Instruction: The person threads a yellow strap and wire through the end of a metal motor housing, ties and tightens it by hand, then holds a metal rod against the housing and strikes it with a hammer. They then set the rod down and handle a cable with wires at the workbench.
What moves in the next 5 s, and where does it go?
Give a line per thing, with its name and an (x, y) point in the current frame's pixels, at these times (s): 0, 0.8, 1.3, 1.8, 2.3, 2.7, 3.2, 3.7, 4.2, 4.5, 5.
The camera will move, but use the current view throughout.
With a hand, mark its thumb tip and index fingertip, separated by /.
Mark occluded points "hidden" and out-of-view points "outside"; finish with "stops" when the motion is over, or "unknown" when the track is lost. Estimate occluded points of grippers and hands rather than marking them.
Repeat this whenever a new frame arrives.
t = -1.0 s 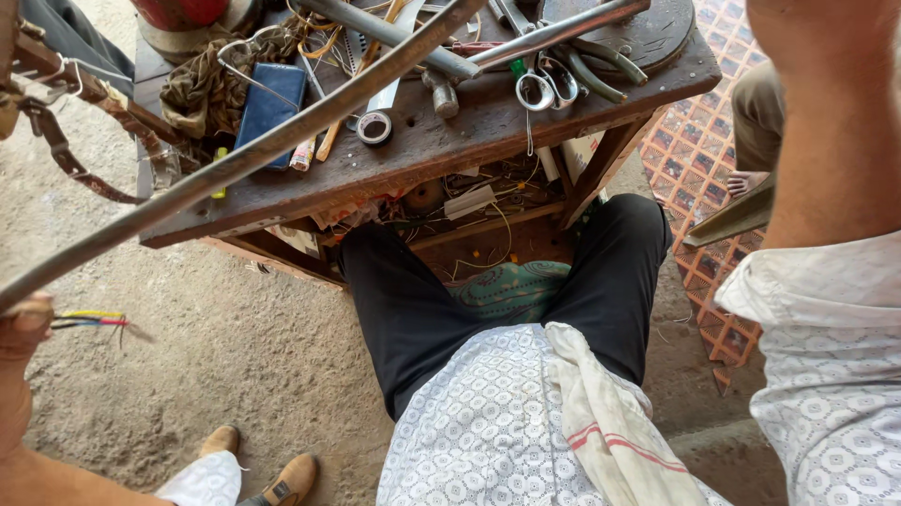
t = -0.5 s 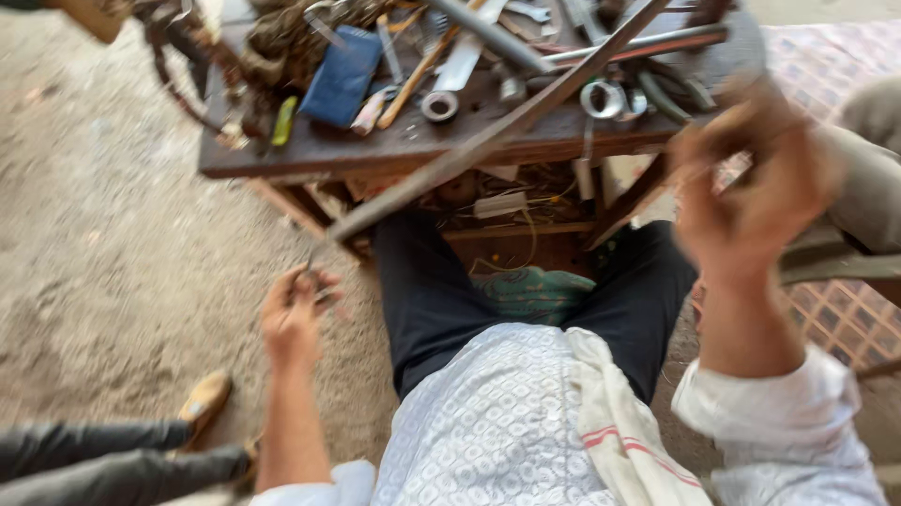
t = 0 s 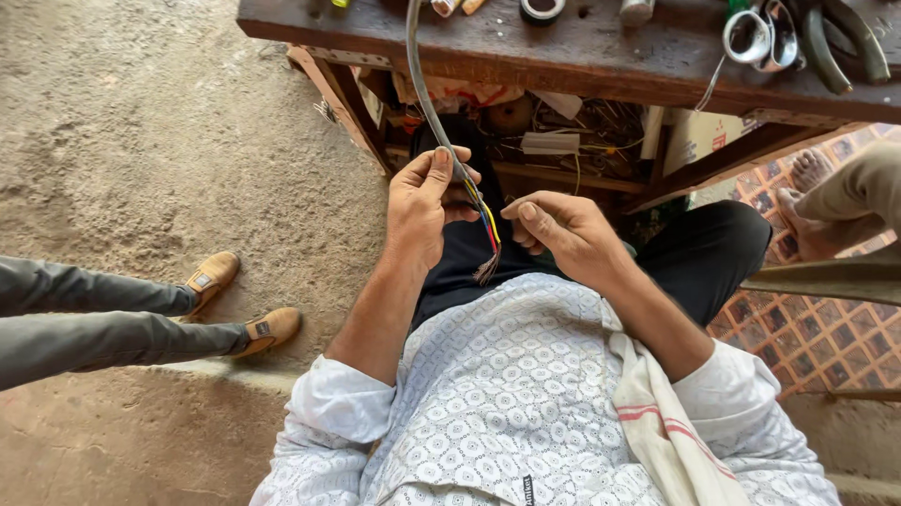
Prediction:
grey cable with coloured wire ends: (434, 124) (436, 126) (432, 113) (448, 111) (447, 127) (450, 125) (545, 85) (548, 83) (618, 113) (602, 95) (622, 141)
left hand: (442, 152)/(465, 155) (445, 154)/(466, 164) (454, 153)/(470, 155) (455, 158)/(477, 162) (485, 211)/(474, 159) (478, 223)/(483, 183) (415, 198)/(430, 169) (455, 198)/(460, 173) (489, 201)/(491, 177) (463, 193)/(466, 180) (463, 187)/(464, 174)
right hand: (522, 211)/(506, 219) (528, 243)/(528, 254) (558, 214)/(557, 198) (514, 229)/(503, 209) (518, 228)/(501, 208) (478, 156)/(446, 132) (457, 151)/(476, 134) (485, 194)/(471, 136) (484, 173)/(502, 180) (514, 175)/(507, 161) (507, 198)/(515, 184)

